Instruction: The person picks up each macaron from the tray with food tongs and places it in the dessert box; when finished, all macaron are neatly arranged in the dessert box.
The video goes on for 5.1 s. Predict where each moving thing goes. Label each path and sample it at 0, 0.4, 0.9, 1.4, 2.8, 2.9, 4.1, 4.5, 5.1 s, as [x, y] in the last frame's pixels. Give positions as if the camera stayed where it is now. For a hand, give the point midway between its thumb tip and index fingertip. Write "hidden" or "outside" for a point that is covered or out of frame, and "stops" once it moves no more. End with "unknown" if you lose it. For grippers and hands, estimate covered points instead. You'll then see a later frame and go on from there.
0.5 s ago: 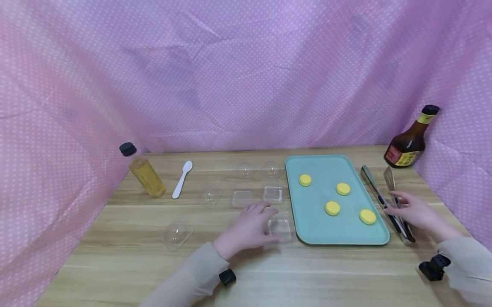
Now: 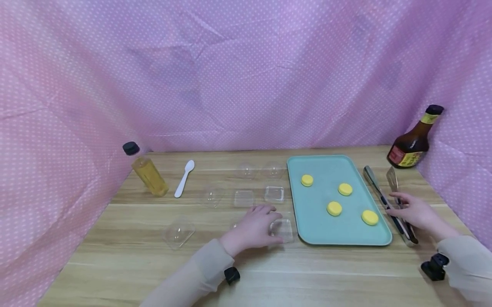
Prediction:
metal food tongs: [391, 201] [393, 203] [396, 202] [399, 203] [398, 196] [397, 196] [383, 207] [381, 209] [382, 214]
right hand: [392, 203] [398, 204] [404, 202] [404, 203] [396, 199] [396, 200] [384, 209] [381, 213] [380, 217]

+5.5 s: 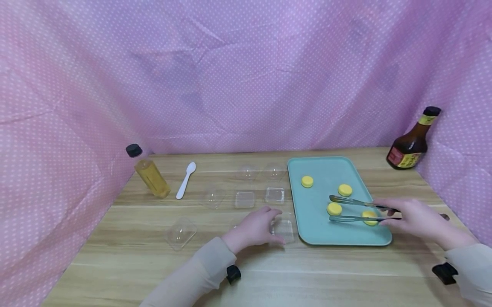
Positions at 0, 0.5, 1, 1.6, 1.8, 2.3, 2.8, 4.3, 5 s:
metal food tongs: [380, 213] [379, 211] [378, 211] [375, 210] [373, 211] [365, 212] [362, 212] [337, 218] [330, 219]
yellow macaron: [334, 209] [334, 208] [333, 208] [330, 207] [327, 209] [319, 211] [315, 209] [291, 221] [285, 223]
right hand: [379, 215] [378, 214] [378, 214] [376, 213] [373, 214] [363, 216] [359, 216] [333, 223] [324, 223]

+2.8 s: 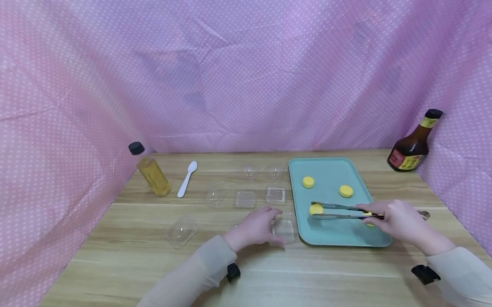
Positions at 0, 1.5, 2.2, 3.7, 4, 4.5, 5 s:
metal food tongs: [363, 213] [338, 219] [331, 219] [335, 217] [338, 218] [345, 218] [353, 218]
yellow macaron: [316, 210] [293, 221] [286, 223] [283, 227] stops
left hand: [283, 230] [284, 230] [283, 230] [282, 225] [269, 222] [246, 229] [242, 233]
right hand: [360, 217] [334, 223] [325, 223] [332, 221] [334, 221] [343, 221] [352, 223]

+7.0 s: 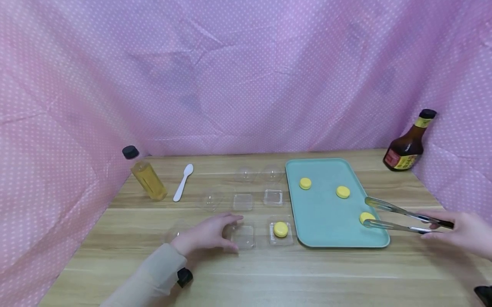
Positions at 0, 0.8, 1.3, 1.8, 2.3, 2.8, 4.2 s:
metal food tongs: [421, 223] [414, 227] [412, 226] [411, 225] [408, 222] [396, 219] [319, 219]
yellow macaron: [367, 219] [367, 219] [368, 219] [366, 218] [362, 214] [350, 212] [279, 223]
right hand: [421, 230] [414, 233] [411, 232] [412, 230] [405, 228] [397, 221] [318, 222]

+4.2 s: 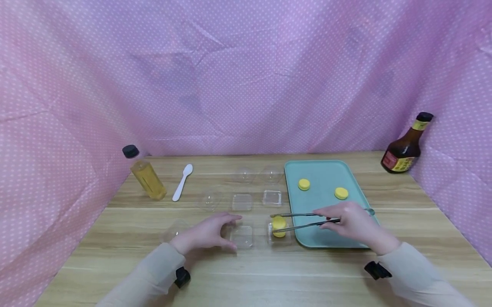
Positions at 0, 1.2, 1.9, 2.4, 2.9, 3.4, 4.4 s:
metal food tongs: [317, 219] [284, 225] [279, 226] stops
yellow macaron: [278, 223] [246, 231] [236, 235] [239, 233] stops
right hand: [316, 222] [280, 230] [276, 229] [278, 229] [276, 229] [278, 228] [278, 225]

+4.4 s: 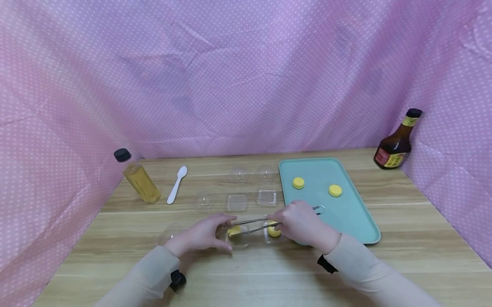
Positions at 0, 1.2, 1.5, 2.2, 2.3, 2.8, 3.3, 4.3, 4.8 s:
metal food tongs: [274, 222] [278, 223] [279, 222] [273, 220] [273, 220] [272, 223] [278, 220] [282, 221] [285, 220]

